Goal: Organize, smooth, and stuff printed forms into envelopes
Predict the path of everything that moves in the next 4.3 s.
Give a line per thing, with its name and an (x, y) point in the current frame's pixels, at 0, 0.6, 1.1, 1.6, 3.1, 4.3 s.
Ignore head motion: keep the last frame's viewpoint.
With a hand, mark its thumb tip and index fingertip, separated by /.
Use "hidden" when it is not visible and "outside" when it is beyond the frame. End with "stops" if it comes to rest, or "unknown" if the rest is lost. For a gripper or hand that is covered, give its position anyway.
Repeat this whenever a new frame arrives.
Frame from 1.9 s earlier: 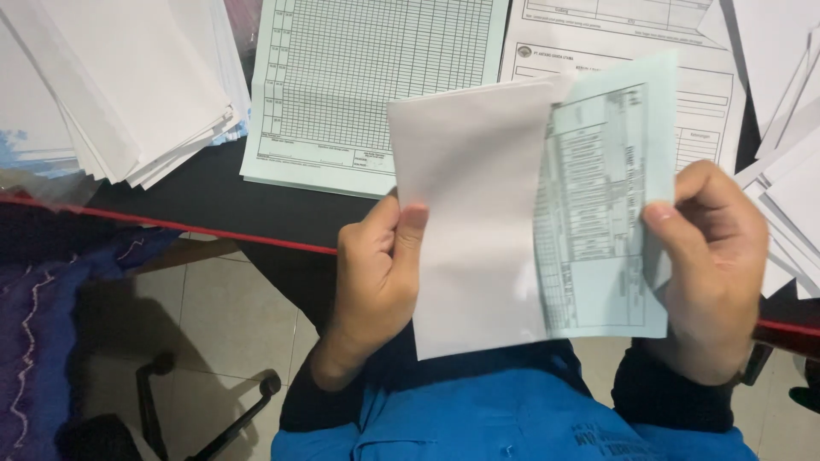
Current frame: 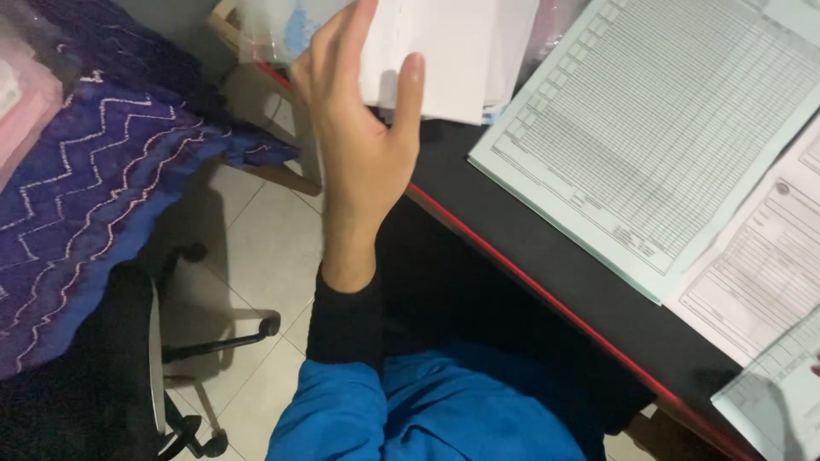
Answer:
white envelope: (433, 45) (434, 2) stops
green printed grid form: hidden hidden outside outside outside (779, 333)
left hand: (412, 61)/outside (482, 105)/(447, 31) (699, 380)/(756, 308) (810, 412)/(795, 406) outside/(798, 423) outside

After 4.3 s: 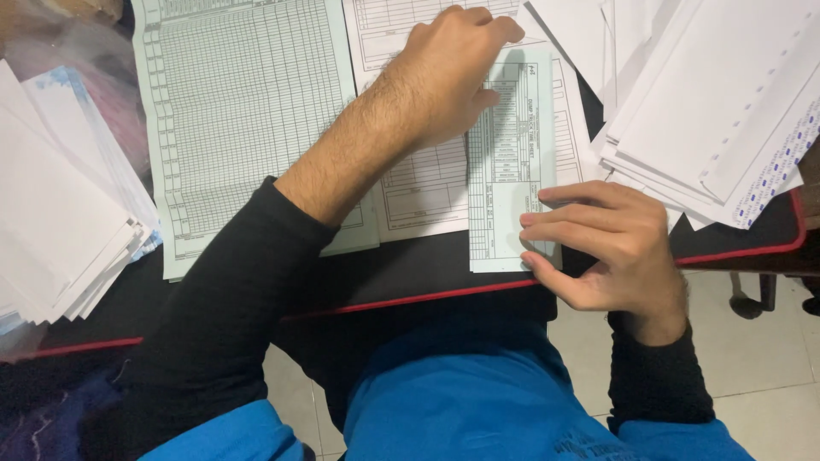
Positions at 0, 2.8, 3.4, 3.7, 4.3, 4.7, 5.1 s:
green printed grid form: (512, 160) (265, 146) (249, 122) (257, 114) (253, 123) (284, 122) (287, 112)
left hand: (493, 101)/(513, 36) (134, 228)/(139, 185) (97, 199)/(90, 157) (100, 204)/(110, 161) (98, 236)/(72, 195) (84, 238)/(45, 229) (226, 150)/(194, 84)
right hand: (520, 243)/(526, 237) (261, 54)/(237, 17) (266, 94)/(243, 51) (277, 93)/(258, 48) (287, 88)/(267, 38) (290, 88)/(263, 33) (290, 100)/(268, 32)

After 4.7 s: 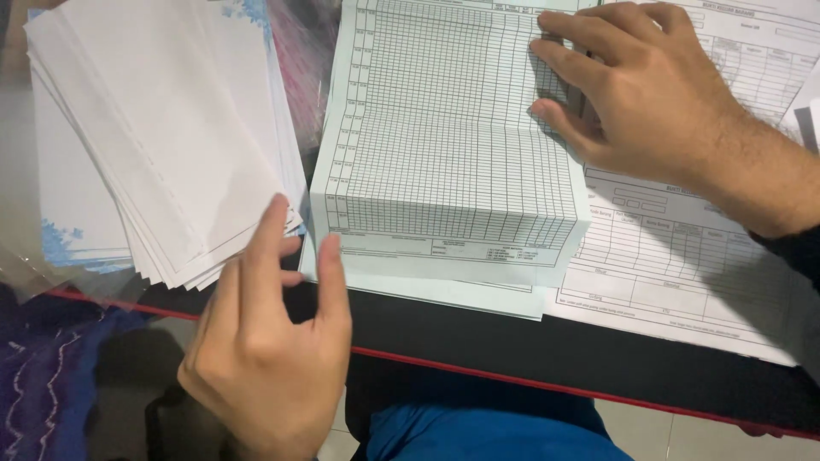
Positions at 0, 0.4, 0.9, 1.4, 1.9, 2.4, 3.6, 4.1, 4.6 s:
green printed grid form: (451, 125) (475, 119) (470, 107) (471, 103) (465, 113) (466, 119) (463, 121) (463, 127) (457, 143)
left hand: (313, 226)/(282, 206) (456, 161)/(461, 80) (483, 109)/(466, 6) (482, 132)/(469, 15) (423, 222)/(458, 23) (493, 149)/(479, 30) (404, 226)/(478, 37) (455, 222)/(475, 32) (486, 266)/(472, 169)
right hand: (535, 112)/(536, 44) (534, 125)/(543, 45) (531, 124)/(550, 37) (495, 147)/(501, 38) (496, 229)/(482, 47) (490, 235)/(481, 50) (518, 261)/(476, 63) (509, 258)/(475, 69) (511, 260)/(474, 70)

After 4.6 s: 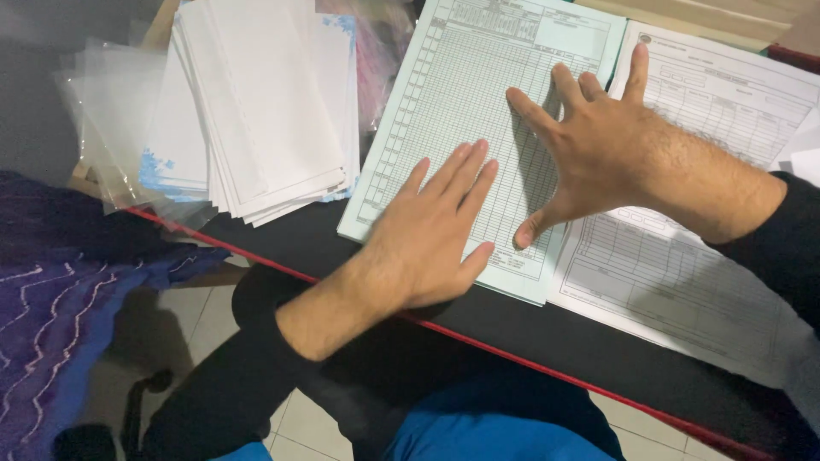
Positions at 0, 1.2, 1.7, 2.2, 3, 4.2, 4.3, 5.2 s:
green printed grid form: (484, 134) (489, 128) (496, 119) (493, 127) (500, 133) stops
white envelope: hidden outside outside outside outside outside outside (805, 306)
left hand: (492, 245)/(493, 160) (497, 262)/(525, 198) (508, 294)/(527, 212) (496, 313)/(506, 227) (763, 331)/(763, 257) outside (777, 339)/outside (750, 322)/(744, 297)
right hand: (515, 251)/(507, 88) (491, 140)/(518, 35) (470, 132)/(527, 18) (510, 122)/(537, 36) outside outside outside outside/(809, 293)

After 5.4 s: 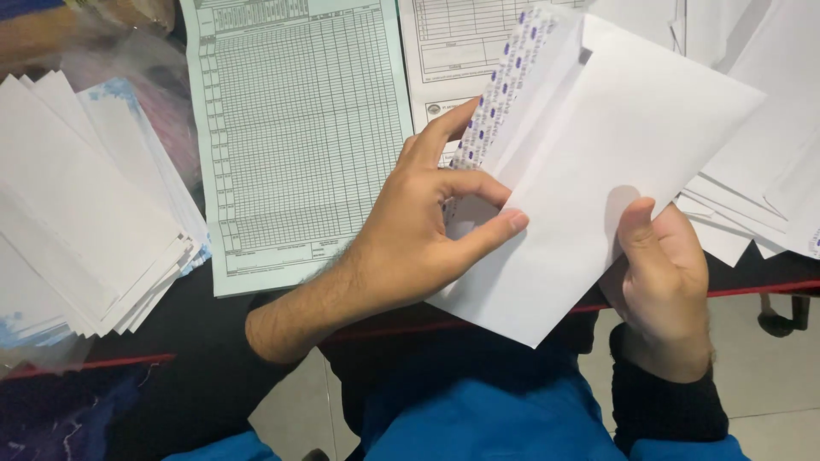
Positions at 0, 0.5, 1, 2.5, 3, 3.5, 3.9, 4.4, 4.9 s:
white envelope: (596, 173) (571, 157) (615, 168) (153, 231) (59, 203) stops
white printed grid form: hidden (517, 107) (484, 169) hidden hidden (545, 167) (475, 186) (493, 185) (503, 188)
left hand: (521, 223)/(514, 213) (496, 194)/(484, 202) (453, 161)/(446, 180) (61, 262)/(1, 240) (30, 243)/outside (142, 271)/(95, 240) (430, 295)/(405, 238) (481, 255)/(445, 200) (458, 232)/(447, 186)
right hand: (640, 196)/(589, 151) (593, 224)/(589, 171) (628, 214)/(623, 166) unknown

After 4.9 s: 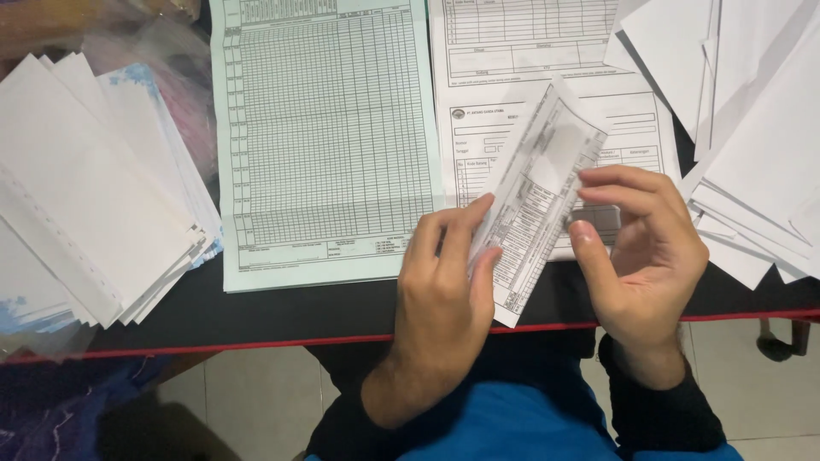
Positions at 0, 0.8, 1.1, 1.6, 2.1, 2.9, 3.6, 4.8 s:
white printed grid form: (538, 202) (586, 197) (565, 190) (508, 189) (481, 212) (478, 194) (465, 199) (460, 202)
left hand: (491, 245)/(486, 198) (479, 262)/(476, 263) (445, 263)/(458, 263) (363, 285)/(366, 250) (326, 278)/(323, 232) (387, 251)/(353, 210) (558, 333)/(543, 260) (510, 387)/(475, 308)
right hand: (578, 217)/(586, 194) (617, 228)/(589, 191) (757, 217)/(610, 116) (627, 200)/(615, 172) (632, 181)/(624, 153) (633, 178)/(660, 144) (531, 217)/(550, 193) (514, 126)/(533, 111)

